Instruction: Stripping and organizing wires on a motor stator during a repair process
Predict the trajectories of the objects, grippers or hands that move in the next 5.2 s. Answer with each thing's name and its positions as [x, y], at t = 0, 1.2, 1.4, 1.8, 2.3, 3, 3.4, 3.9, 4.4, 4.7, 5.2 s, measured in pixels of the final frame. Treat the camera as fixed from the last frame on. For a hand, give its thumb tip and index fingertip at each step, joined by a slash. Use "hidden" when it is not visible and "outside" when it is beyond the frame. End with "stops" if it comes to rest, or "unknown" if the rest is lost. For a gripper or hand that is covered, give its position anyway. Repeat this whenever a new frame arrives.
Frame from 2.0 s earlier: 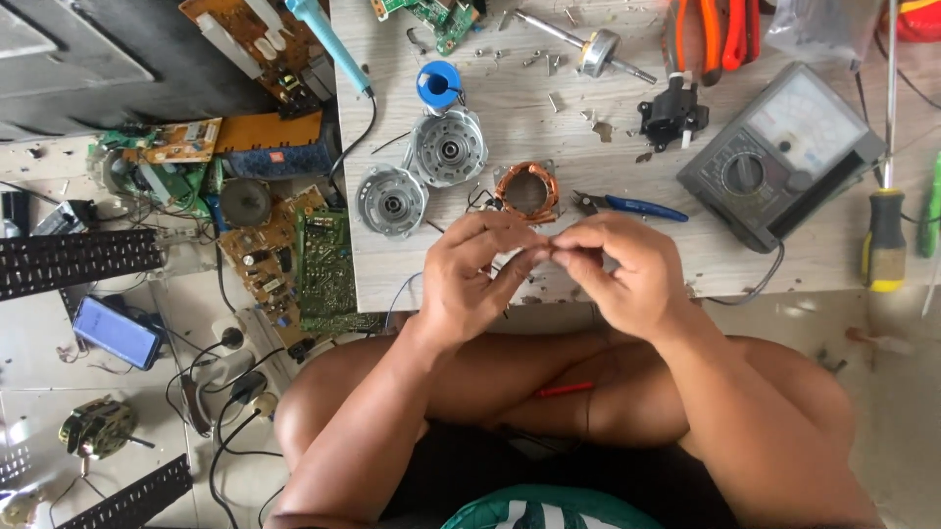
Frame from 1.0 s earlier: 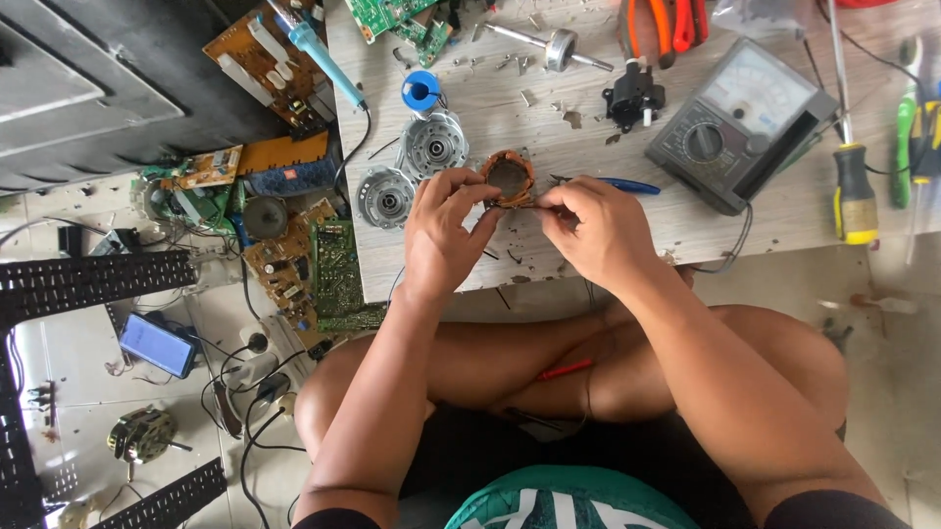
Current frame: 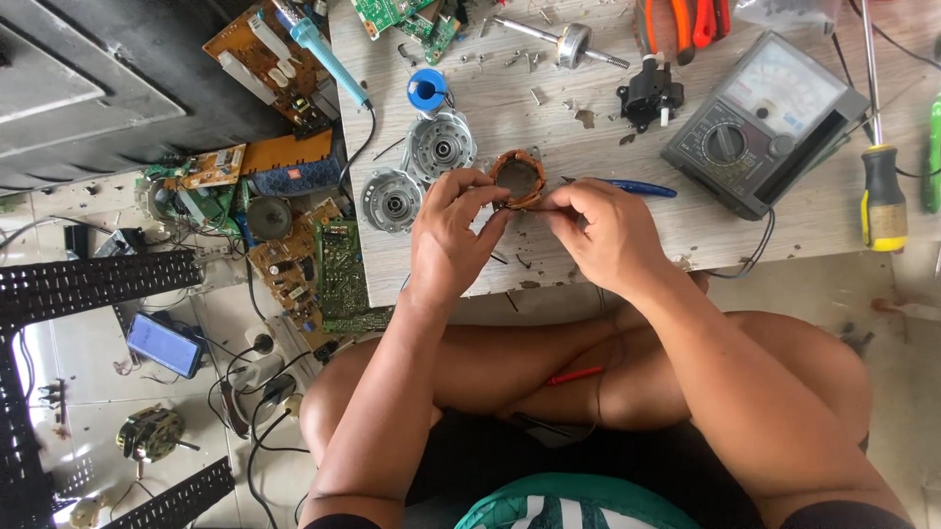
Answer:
right hand: [551, 214]/[550, 210] [553, 220]/[552, 214] [557, 222]/[556, 214] [558, 224]/[557, 215] [552, 222]/[550, 215] [552, 224]/[544, 221] [550, 219]/[543, 216] [554, 214]/[549, 217] [553, 221]/[548, 225] stops

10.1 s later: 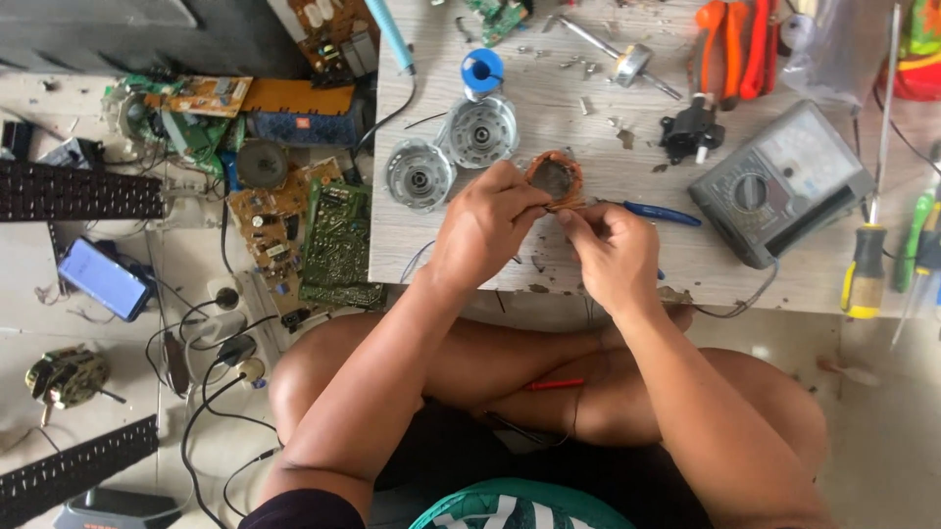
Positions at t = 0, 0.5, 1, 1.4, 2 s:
left hand: [542, 209]/[547, 198] [542, 208]/[545, 201] [551, 216]/[556, 196] [552, 212]/[556, 202] [557, 223]/[554, 198]
right hand: [562, 219]/[569, 233] [564, 210]/[570, 225] [561, 223]/[577, 215] [572, 214]/[581, 193] [587, 212]/[575, 200]

